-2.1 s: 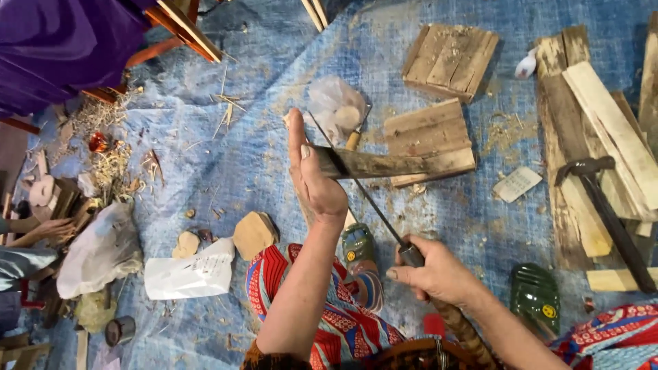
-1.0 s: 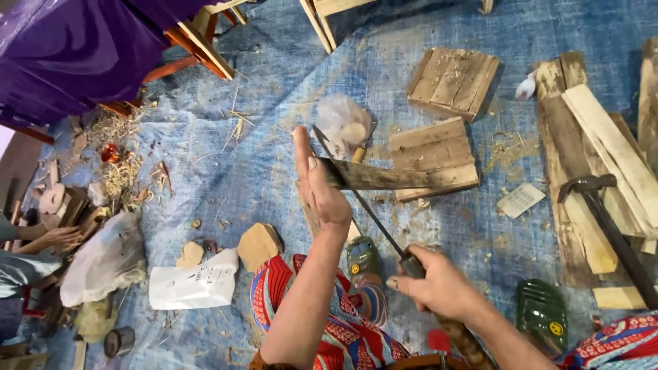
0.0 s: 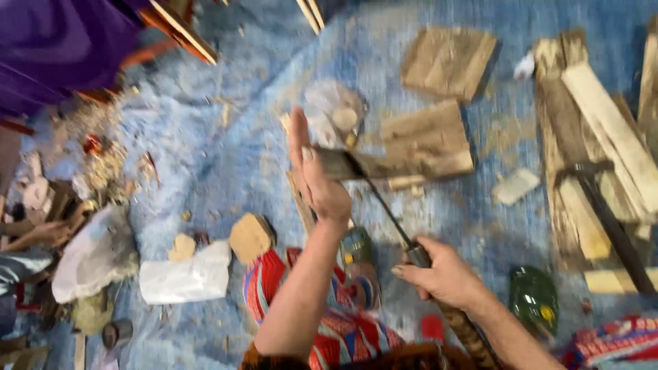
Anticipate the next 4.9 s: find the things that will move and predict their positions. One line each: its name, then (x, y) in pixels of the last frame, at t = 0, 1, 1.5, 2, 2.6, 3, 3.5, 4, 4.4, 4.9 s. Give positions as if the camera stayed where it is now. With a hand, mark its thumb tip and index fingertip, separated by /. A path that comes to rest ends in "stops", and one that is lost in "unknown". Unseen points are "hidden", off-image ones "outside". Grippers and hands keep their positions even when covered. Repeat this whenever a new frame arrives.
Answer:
weathered wooden plank: (380, 166) (369, 155) (365, 150) (375, 112) (379, 161) (342, 170) (365, 171) (370, 182) (367, 181) (362, 184)
curved billhook with wooden handle: (410, 247) (470, 220) (446, 246) (446, 246) (446, 246) (473, 237) (464, 240) (399, 244) (410, 243) (412, 244)
left hand: (312, 156)/(298, 117) (320, 114)/(303, 100) (229, 83)/(250, 58) (394, 112)/(386, 113) (251, 79)/(282, 61) (292, 111)/(297, 94) (346, 144)/(332, 135) (330, 185)/(338, 186) (323, 191)/(335, 190) (324, 193)/(338, 192)
right hand: (399, 272)/(407, 266) (459, 226)/(475, 222) (462, 225)/(473, 187) (472, 219)/(497, 170) (475, 260)/(487, 212) (469, 254)/(481, 229) (461, 258)/(457, 254) (397, 262)/(400, 266) (403, 260)/(406, 266) (407, 259)/(409, 265)

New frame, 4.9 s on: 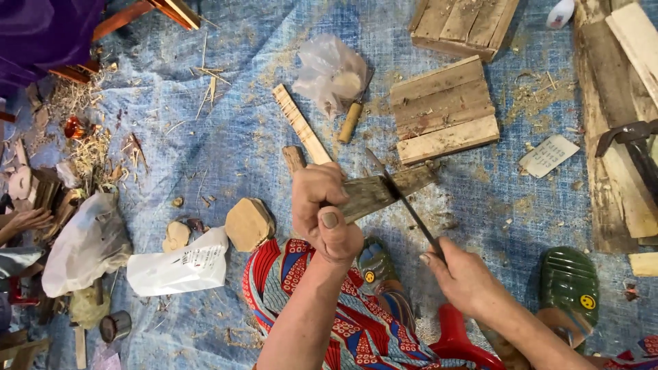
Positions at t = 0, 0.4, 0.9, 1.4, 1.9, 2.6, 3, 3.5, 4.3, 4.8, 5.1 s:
left hand: (326, 211)/(344, 202) (331, 213)/(348, 201) (332, 210)/(348, 199) (340, 212)/(353, 200) (344, 215)/(356, 203) (345, 216)/(356, 204) (336, 227)/(355, 204) (339, 219)/(354, 202) (341, 215)/(356, 203) (335, 221)/(356, 203) (339, 216)/(354, 202)
right hand: (427, 258)/(429, 264) (420, 266)/(425, 270) (421, 260)/(425, 264) (426, 262)/(430, 264) (425, 265)/(429, 266) (433, 249)/(441, 252) (420, 260)/(425, 262) (419, 259)/(425, 264) (424, 264)/(430, 268) (421, 256)/(428, 257) (429, 270)/(431, 263)

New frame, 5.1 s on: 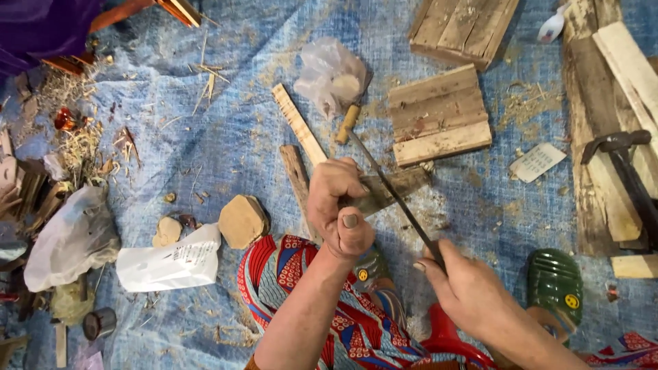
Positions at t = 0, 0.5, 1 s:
right hand: (428, 268)/(429, 262) (424, 274)/(429, 266) (421, 253)/(429, 259)

